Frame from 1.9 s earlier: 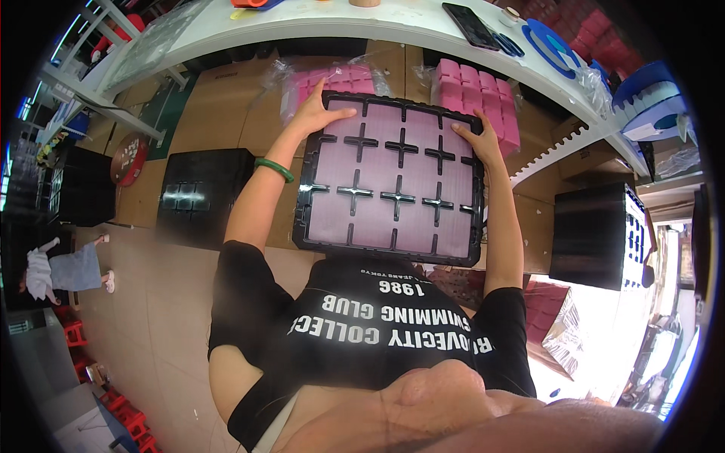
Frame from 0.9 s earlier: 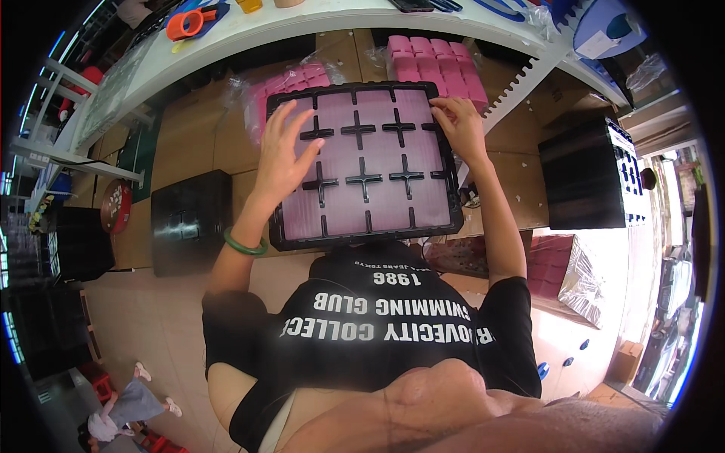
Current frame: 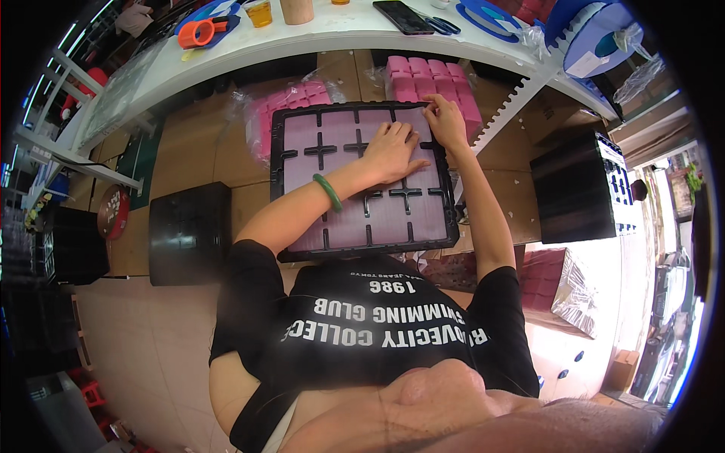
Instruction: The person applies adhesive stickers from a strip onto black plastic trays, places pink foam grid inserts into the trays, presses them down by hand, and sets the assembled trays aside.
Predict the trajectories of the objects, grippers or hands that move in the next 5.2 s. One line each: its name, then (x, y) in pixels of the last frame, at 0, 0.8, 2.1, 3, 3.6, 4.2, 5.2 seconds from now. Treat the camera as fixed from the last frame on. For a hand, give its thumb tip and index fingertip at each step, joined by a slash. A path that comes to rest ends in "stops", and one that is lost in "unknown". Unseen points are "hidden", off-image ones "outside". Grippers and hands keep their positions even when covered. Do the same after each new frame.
black plastic tray with pink foam insert: (362, 178) (368, 177) (347, 179) (148, 190) (183, 242) (182, 224) (182, 224)
white notched sticker strip: (507, 111) (507, 111) (507, 111) (507, 111) (507, 111) (463, 134) (430, 121)
left hand: (425, 166)/(416, 136) (415, 270)/(422, 234) (277, 225)/(272, 214) (154, 243)/(148, 233) (225, 253)/(223, 255) (416, 210)/(421, 192) (401, 234)/(404, 252)
right hand: (424, 111)/(425, 101) (435, 228)/(437, 217) (443, 209)/(440, 202) (433, 179)/(424, 176) (492, 172)/(490, 161) (449, 191)/(444, 186) (405, 191)/(406, 192)

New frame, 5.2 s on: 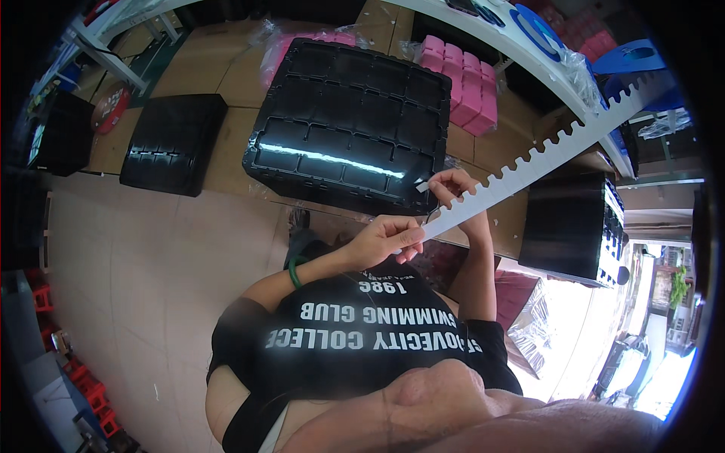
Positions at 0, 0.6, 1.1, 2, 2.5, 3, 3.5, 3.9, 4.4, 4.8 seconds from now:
white notched sticker strip: (532, 166) (531, 170) (522, 169) (509, 148) (518, 160) (525, 164) (519, 146) (513, 124) (514, 114) (511, 115)
small white sticker tab: (423, 187) (422, 195) (412, 187) (406, 184) (445, 217) hidden hidden hidden hidden hidden
left hand: (421, 232)/(417, 250) (423, 224)/(419, 239) (413, 233)/(410, 246) (396, 215)/(393, 228) (393, 225)/(387, 242) (400, 223)/(394, 243) (388, 221)/(384, 240) (381, 208)/(378, 227) (381, 201)/(377, 219) (380, 199)/(378, 216)
right hand: (434, 185)/(434, 185) (427, 194)/(428, 191) (418, 188)/(421, 185) (418, 191)/(420, 189) (454, 221)/(455, 219) (463, 252)/(472, 242) (425, 218)/(423, 209) (418, 204)/(420, 190) (438, 91)/(439, 89) (445, 90)/(448, 88)

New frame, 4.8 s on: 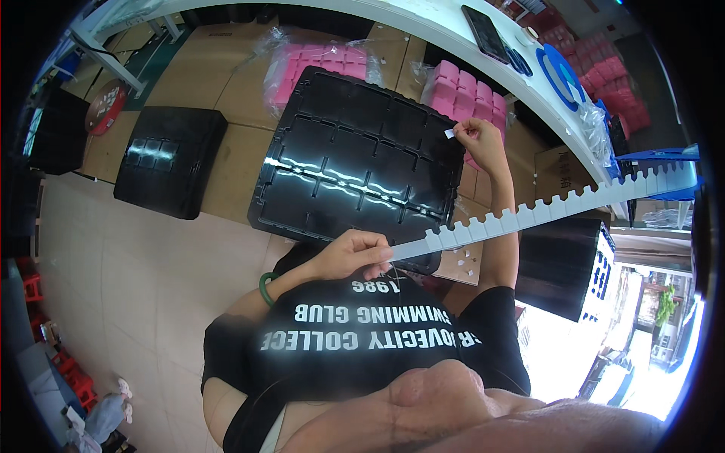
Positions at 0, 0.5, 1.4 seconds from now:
small white sticker tab: (450, 134) (444, 137) (454, 160)
right hand: (456, 132)/(458, 129) (451, 133)/(453, 130) (463, 167)/(463, 164)

